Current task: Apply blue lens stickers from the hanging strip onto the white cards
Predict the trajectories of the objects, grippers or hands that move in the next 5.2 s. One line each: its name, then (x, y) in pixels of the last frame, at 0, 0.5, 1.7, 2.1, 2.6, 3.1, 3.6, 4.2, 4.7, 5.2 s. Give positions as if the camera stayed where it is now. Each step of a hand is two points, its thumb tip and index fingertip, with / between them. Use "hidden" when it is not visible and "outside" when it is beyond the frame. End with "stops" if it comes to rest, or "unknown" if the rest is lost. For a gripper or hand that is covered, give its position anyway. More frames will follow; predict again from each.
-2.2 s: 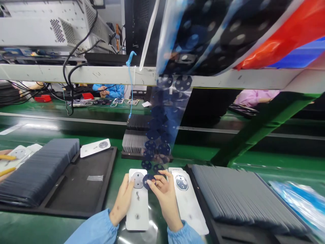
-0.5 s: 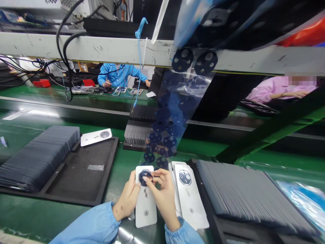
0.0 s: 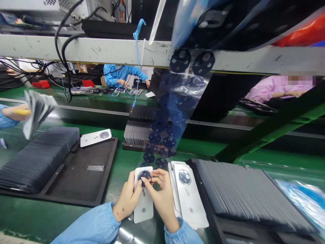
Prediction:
white phone back card: (144, 196) (144, 196) (182, 189) (182, 187) (194, 194) stops
round blue lens sticker: (144, 178) (144, 179) (181, 170) (183, 172) (186, 176) stops
white phone back card: hidden hidden (94, 142) (94, 142) (97, 144) (95, 147) (141, 196) (134, 183) (143, 193) (148, 199)
round blue lens sticker: hidden hidden hidden hidden hidden (160, 178) (159, 174) (156, 182) (154, 179) (150, 180)
clear strip of blue stickers: (169, 120) (169, 120) (169, 120) (169, 120) (169, 120) (171, 127) (173, 122) (162, 115) (172, 116) (172, 116)
left hand: (142, 180)/(143, 173) (143, 179)/(142, 175) (138, 172)/(134, 164) (126, 161)/(123, 155) (95, 152)/(98, 138) (99, 137)/(99, 138) (145, 169)/(146, 173) (135, 163)/(136, 167) (140, 172)/(144, 172) (146, 178)/(152, 176)
right hand: (145, 178)/(153, 173) (144, 179)/(152, 166) (184, 164)/(183, 160) (182, 169)/(182, 161) (172, 170)/(175, 157) (157, 181)/(156, 163) (156, 177)/(155, 168) (152, 182)/(155, 183) (153, 177)/(156, 173) (150, 177)/(157, 172)

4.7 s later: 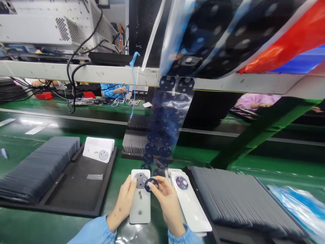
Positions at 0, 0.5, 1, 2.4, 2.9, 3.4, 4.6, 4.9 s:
white phone back card: (140, 197) (144, 203) (146, 204) (147, 205) (148, 202) (146, 206) (149, 209) (147, 207)
left hand: (138, 179)/(142, 180) (143, 184)/(149, 182) (144, 185)/(150, 182) (145, 186)/(150, 183) (147, 189)/(148, 183) (150, 189)/(147, 183) (149, 193)/(150, 182) (147, 192)/(148, 180)
right hand: (150, 183)/(153, 180) (147, 184)/(154, 179) (148, 183)/(155, 181) (148, 183)/(155, 179) (147, 184)/(156, 173) (152, 181)/(150, 175) (153, 182)/(151, 174) (148, 191)/(150, 171)

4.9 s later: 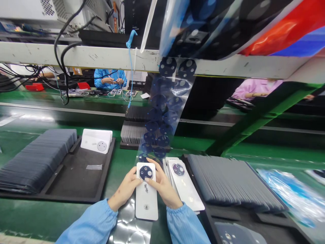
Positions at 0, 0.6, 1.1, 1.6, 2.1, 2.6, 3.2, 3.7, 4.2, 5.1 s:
white phone back card: (146, 192) (183, 183) (174, 178) (186, 186) stops
round blue lens sticker: (146, 173) (180, 167) (175, 166) (179, 169) stops
white phone back card: (96, 141) (96, 141) (96, 141) (94, 142) (96, 142) (122, 172) (124, 190) (125, 181) (139, 195) (143, 191)
round blue lens sticker: hidden (145, 172) (145, 172) (145, 172) (145, 172) (145, 172) (143, 168) (135, 180) (142, 173) (141, 174)
left hand: (145, 179)/(146, 168) (138, 167)/(138, 165) (94, 145)/(93, 140) (97, 149)/(99, 141) (98, 141)/(96, 141) (123, 153)/(128, 154) (133, 166)/(136, 172) (124, 159)/(128, 157) (135, 170)/(136, 169) (136, 170)/(135, 169)
right hand: (147, 177)/(148, 159) (182, 162)/(183, 153) (166, 173)/(171, 160) (175, 163)/(178, 150) (179, 165)/(176, 159) (155, 172)/(152, 163) (148, 175)/(141, 170) (138, 179)/(144, 180) (146, 171)/(151, 175) (144, 171)/(150, 177)

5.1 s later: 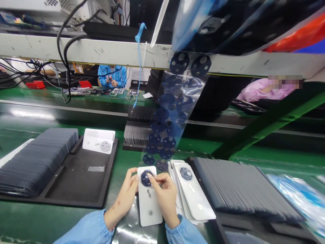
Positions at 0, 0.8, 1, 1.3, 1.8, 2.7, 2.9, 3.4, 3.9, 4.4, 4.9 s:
white phone back card: (149, 197) (149, 196) (148, 196) (147, 196) (150, 200) (157, 200) (156, 199) (146, 179) (189, 187) (190, 190) (200, 199)
round blue lens sticker: (147, 178) (147, 178) (147, 178) (146, 178) (149, 180) (152, 180) (151, 180) (142, 167) (183, 168) (186, 171) (193, 179)
white phone back card: (99, 141) (99, 141) (99, 141) (99, 141) (99, 141) (99, 141) (99, 141) (99, 141) (99, 141) (97, 140) (110, 152)
left hand: (141, 174)/(140, 172) (141, 174)/(139, 172) (145, 178)/(140, 172) (145, 178)/(137, 171) (148, 182)/(140, 172) (149, 181)/(144, 180) (146, 180)/(143, 178) (136, 168)/(133, 165) (110, 149)/(109, 141) (102, 148)/(104, 137) (110, 137)/(112, 138)
right hand: (150, 175)/(155, 181) (150, 175)/(154, 182) (149, 176)/(153, 182) (150, 175)/(159, 174) (156, 172)/(152, 170) (150, 175)/(152, 170) (147, 180)/(151, 170) (143, 188)/(150, 163) (180, 181)/(184, 171) (180, 183)/(187, 173) (168, 169)/(180, 152)

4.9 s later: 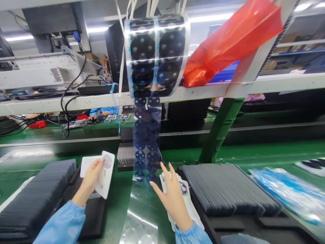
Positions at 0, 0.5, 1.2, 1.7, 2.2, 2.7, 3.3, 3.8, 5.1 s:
white phone back card: (105, 174) (137, 197) (134, 196) (126, 185) (142, 200) (143, 200) (143, 200) (144, 200) (148, 208)
round blue lens sticker: (152, 178) (150, 181) (150, 184) (156, 182) (145, 189) (145, 188) (145, 188) (145, 189) (149, 192)
left hand: (104, 160)/(106, 162) (137, 179)/(137, 184) (133, 180)/(134, 185) (120, 175)/(121, 175) (136, 185)/(137, 182) (138, 187)/(139, 182) (137, 186)/(139, 183) (137, 186)/(139, 183) (149, 193)/(146, 187)
right hand: (154, 181)/(161, 164) (150, 184)/(147, 177) (155, 181)/(148, 181) (155, 180)/(159, 181) (144, 185)/(147, 187) (144, 186)/(147, 187) (144, 185)/(147, 186) (144, 185)/(147, 187) (149, 182)/(150, 181)

